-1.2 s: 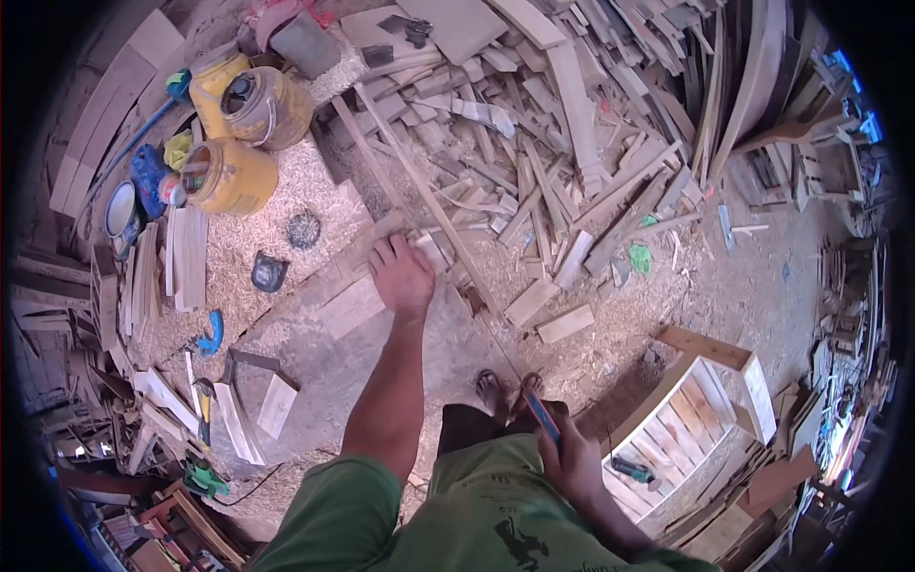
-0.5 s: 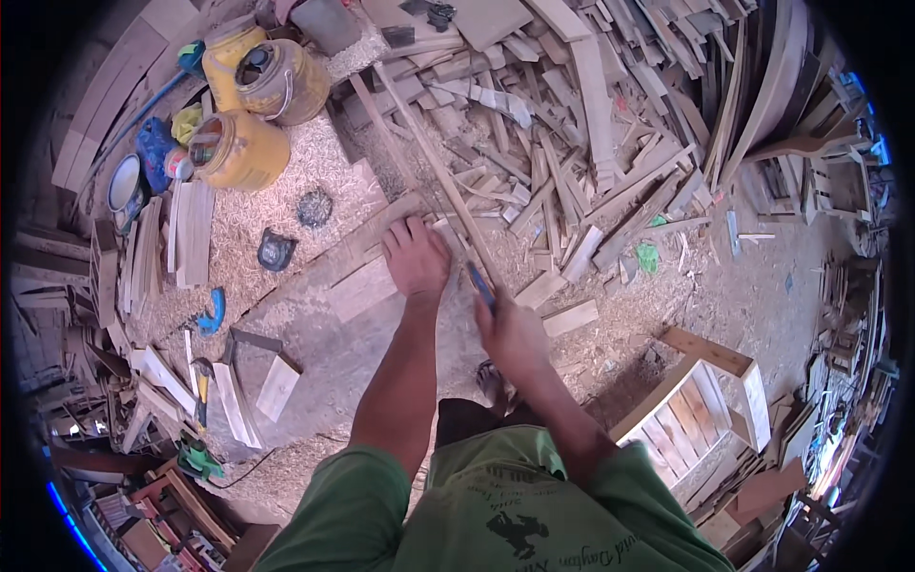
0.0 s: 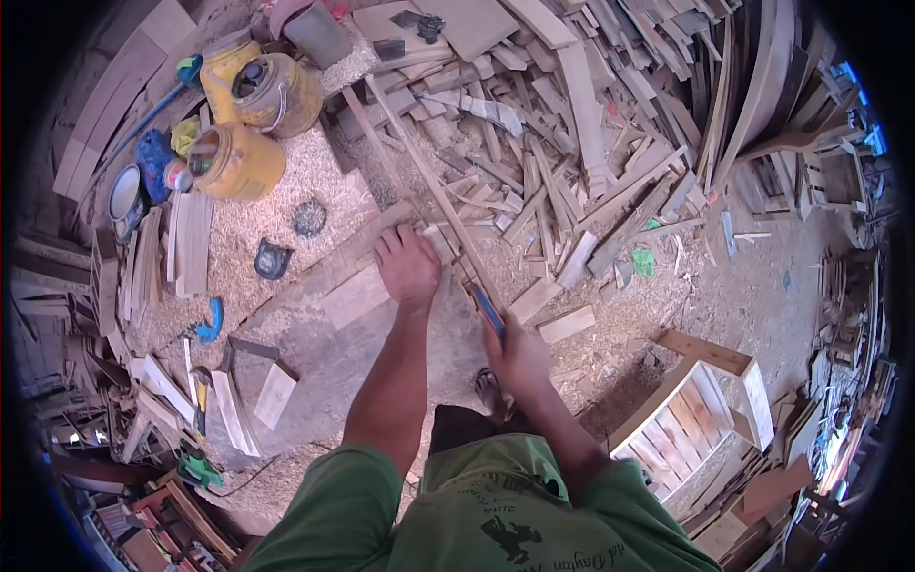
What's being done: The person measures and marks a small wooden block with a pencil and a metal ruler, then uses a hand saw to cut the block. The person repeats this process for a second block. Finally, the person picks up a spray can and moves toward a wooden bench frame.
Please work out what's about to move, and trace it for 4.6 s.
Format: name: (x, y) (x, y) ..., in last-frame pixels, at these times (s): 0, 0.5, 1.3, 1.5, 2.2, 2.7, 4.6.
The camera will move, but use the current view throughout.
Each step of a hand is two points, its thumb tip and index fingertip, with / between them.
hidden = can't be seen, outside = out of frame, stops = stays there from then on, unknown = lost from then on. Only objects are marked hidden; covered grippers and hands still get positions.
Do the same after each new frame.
hand saw with orange and blue handle: (470, 283) (468, 292) (492, 361) (455, 291) (474, 368) (273, 364) (293, 367)
long pale wooden block: (377, 283) (377, 285) (359, 292) (361, 289) (355, 301) (286, 386) (322, 385)
left hand: (421, 236)/(408, 233) (419, 234)/(408, 231) (417, 239)/(405, 237) (419, 238)/(405, 232) (419, 254)/(386, 234) (345, 338)/(318, 322) (114, 188)/(104, 156)
right hand: (486, 328)/(500, 328) (485, 340)/(498, 336) (548, 419)/(553, 409) (490, 327)/(502, 327) (570, 399)/(574, 353) (416, 369)/(379, 345) (396, 405)/(410, 377)

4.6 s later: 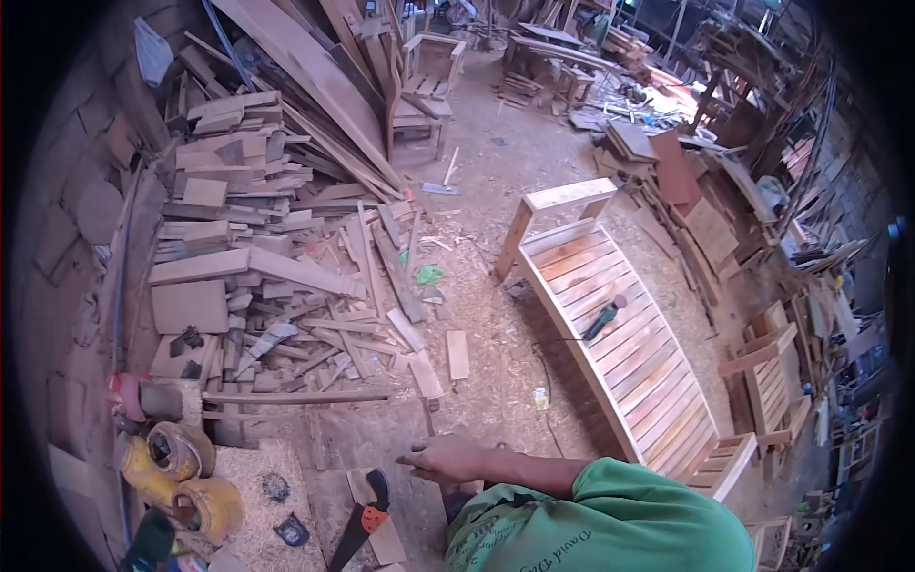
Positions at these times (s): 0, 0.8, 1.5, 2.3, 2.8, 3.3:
teal bottle with lime green lid: (150, 541) (584, 404) (570, 417) (601, 436) (616, 438) (611, 430)
left hand: (160, 567)/(131, 559) (695, 404)/(638, 328) (642, 427)/(675, 390) (623, 427)/(643, 399) (633, 452)/(664, 403) (668, 421)/(646, 397)
right hand: (415, 476)/(399, 459) (633, 434)/(654, 359) (629, 445)/(657, 387) (612, 459)/(649, 419) (629, 465)/(663, 421) (631, 460)/(663, 416)

